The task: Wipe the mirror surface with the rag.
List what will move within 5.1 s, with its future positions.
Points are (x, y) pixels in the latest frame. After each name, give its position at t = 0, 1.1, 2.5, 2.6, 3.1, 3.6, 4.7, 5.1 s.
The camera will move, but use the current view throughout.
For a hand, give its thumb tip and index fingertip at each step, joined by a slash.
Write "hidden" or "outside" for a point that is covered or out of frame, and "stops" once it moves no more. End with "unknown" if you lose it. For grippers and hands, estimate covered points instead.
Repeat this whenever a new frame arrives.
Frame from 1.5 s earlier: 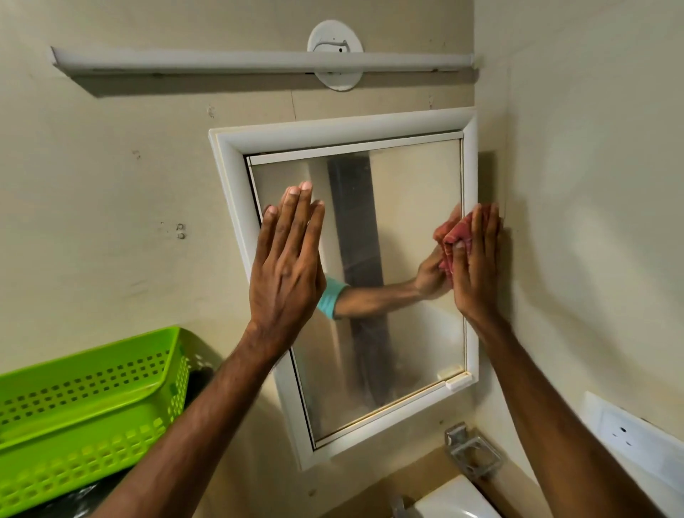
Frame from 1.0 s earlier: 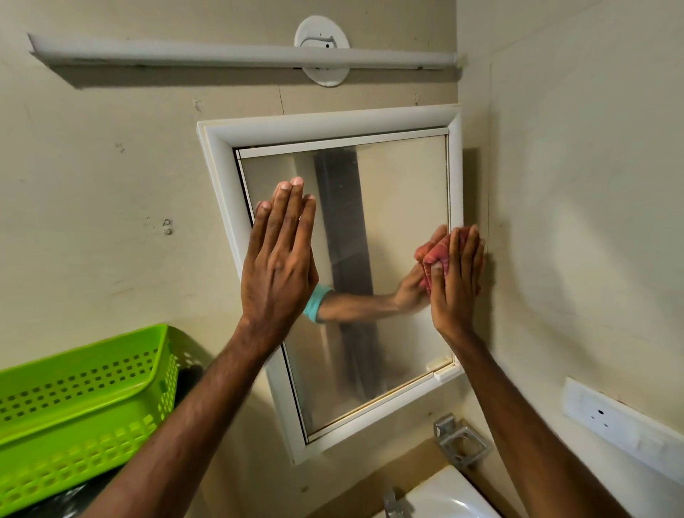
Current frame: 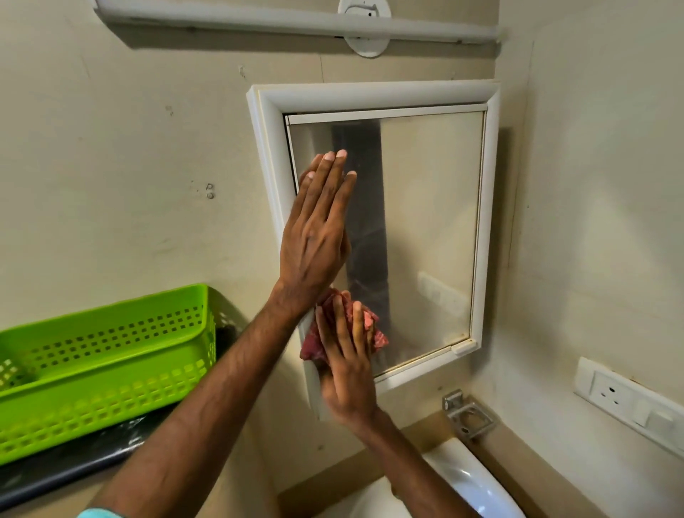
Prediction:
red checkered rag: (340, 324) (335, 353) (464, 313) (468, 313) (439, 339) (447, 349) (320, 424) (309, 421)
left hand: (326, 207)/(342, 167) (306, 235)/(323, 199) (343, 258)/(353, 221) (343, 257)/(353, 222) (344, 258)/(352, 223) (344, 261)/(354, 224) (349, 285)/(359, 241) (357, 287)/(363, 245)
right hand: (318, 353)/(322, 308) (312, 376)/(314, 337) (475, 307)/(498, 304) (479, 310)/(501, 308) (430, 353)/(458, 328) (441, 355)/(473, 346) (300, 455)/(349, 401) (299, 429)/(318, 400)

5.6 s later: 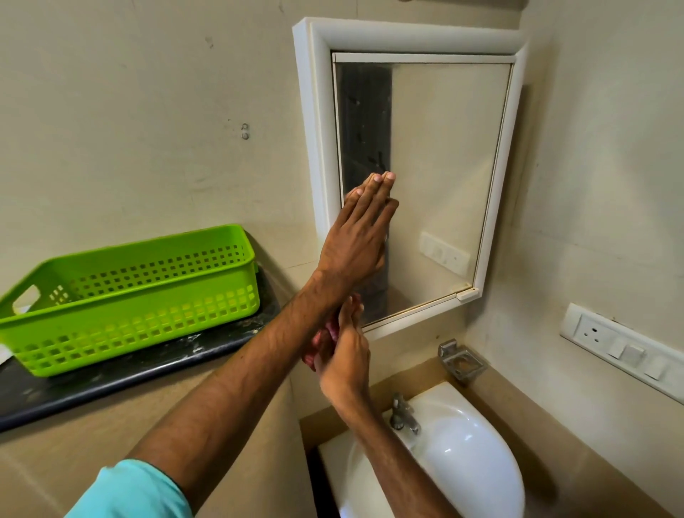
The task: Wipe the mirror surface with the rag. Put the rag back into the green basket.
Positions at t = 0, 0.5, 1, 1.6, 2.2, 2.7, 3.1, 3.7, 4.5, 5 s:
red checkered rag: (324, 340) (327, 326) (362, 323) (378, 322) (395, 316) (352, 315) (259, 269) (194, 274) (201, 293) (212, 305)
left hand: (383, 231)/(392, 192) (382, 230)/(392, 193) (333, 257)/(342, 196) (339, 278)/(337, 211) (384, 301)/(370, 271) (342, 314)/(341, 273) (235, 264)/(250, 239) (144, 217)/(138, 225) (145, 232)/(145, 244) (157, 240)/(138, 255)
right hand: (308, 343)/(344, 299) (315, 326)/(327, 299) (329, 340)/(363, 302) (366, 340)/(385, 306) (384, 320)/(397, 299) (332, 300)/(343, 255) (270, 215)/(252, 180) (172, 205)/(170, 209) (205, 238)/(198, 236) (206, 260)/(201, 255)

